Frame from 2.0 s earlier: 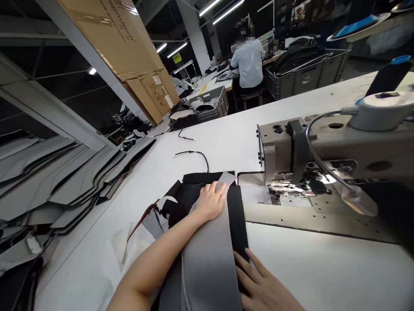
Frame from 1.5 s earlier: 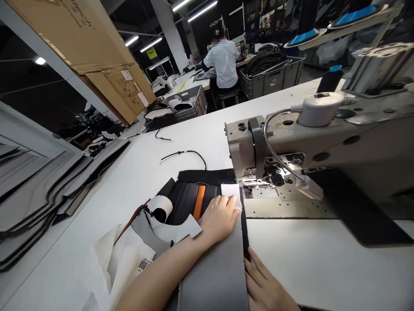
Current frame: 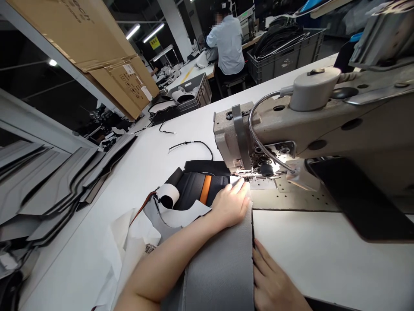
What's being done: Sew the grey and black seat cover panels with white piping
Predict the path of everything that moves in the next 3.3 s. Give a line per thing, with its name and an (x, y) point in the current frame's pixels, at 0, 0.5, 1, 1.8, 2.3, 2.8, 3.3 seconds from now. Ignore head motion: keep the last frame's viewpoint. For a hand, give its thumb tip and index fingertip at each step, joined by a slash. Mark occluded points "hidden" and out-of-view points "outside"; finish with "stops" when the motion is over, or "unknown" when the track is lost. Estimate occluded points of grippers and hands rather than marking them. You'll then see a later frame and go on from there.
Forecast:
grey and black seat cover with orange stripe: (207, 242) (206, 240) (210, 236) (209, 227) (210, 228) (211, 231) (214, 227)
left hand: (248, 198)/(247, 183) (244, 206)/(243, 192) (243, 194)/(244, 190) (240, 198)/(246, 188) (242, 200)/(247, 189) (245, 203)/(248, 189) (245, 193)/(245, 182)
right hand: (252, 276)/(235, 272) (244, 291)/(230, 282) (252, 278)/(232, 272) (251, 209)/(249, 212) (261, 200)/(257, 202) (264, 209)/(256, 207) (267, 207)/(257, 204)

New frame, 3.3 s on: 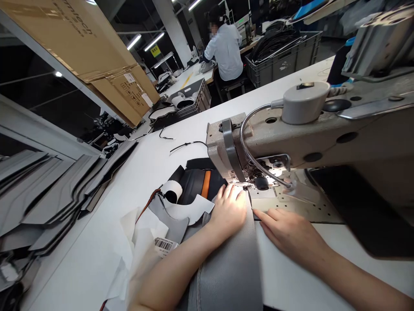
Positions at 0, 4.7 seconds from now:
grey and black seat cover with orange stripe: (212, 240) (205, 236)
left hand: (243, 204)/(244, 192) outside
right hand: (266, 219)/(256, 216) (243, 253)/(245, 215)

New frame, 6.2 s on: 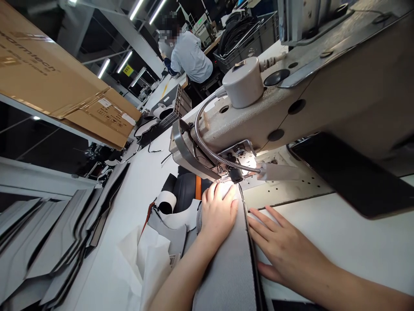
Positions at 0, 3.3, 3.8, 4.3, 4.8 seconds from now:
grey and black seat cover with orange stripe: (210, 246) (205, 249) (206, 267) (208, 286) (195, 261)
right hand: (250, 259)/(245, 231) (256, 266)/(243, 263) unknown

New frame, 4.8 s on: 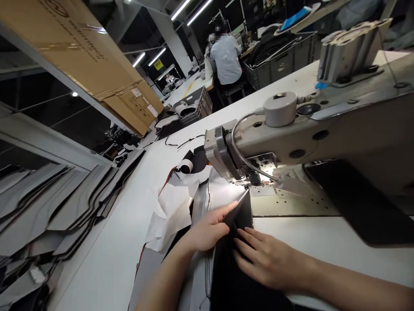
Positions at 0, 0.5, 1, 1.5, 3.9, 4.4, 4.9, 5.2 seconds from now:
grey and black seat cover with orange stripe: (204, 242) (208, 230) (209, 221) (212, 222) hidden hidden (205, 239) (199, 229)
left hand: (225, 233)/(242, 205) (238, 236)/(245, 209) (240, 212)/(245, 191) (229, 212)/(242, 194) unknown
right hand: (245, 260)/(236, 254) (252, 252)/(245, 252) (258, 221)/(247, 219) (257, 229)/(239, 221) unknown

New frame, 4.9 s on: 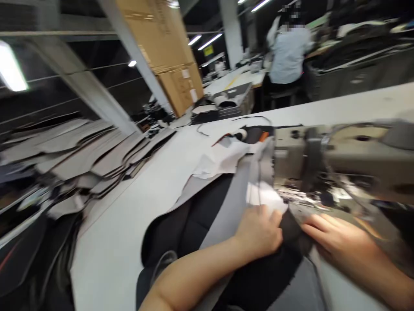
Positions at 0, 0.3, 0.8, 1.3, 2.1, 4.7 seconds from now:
grey and black seat cover with orange stripe: (230, 229) (229, 218) (238, 221) (243, 216) (237, 207) (235, 217)
left hand: (286, 232)/(280, 218) (255, 235)/(264, 207) (266, 217)/(287, 208) (279, 216)/(288, 200) (248, 206)/(258, 197) (274, 211)/(281, 215)
right hand: (317, 232)/(310, 234) (321, 261)/(287, 245) (294, 253)/(275, 239) (320, 249)/(285, 230) (281, 239)/(281, 241) (311, 241)/(285, 218)

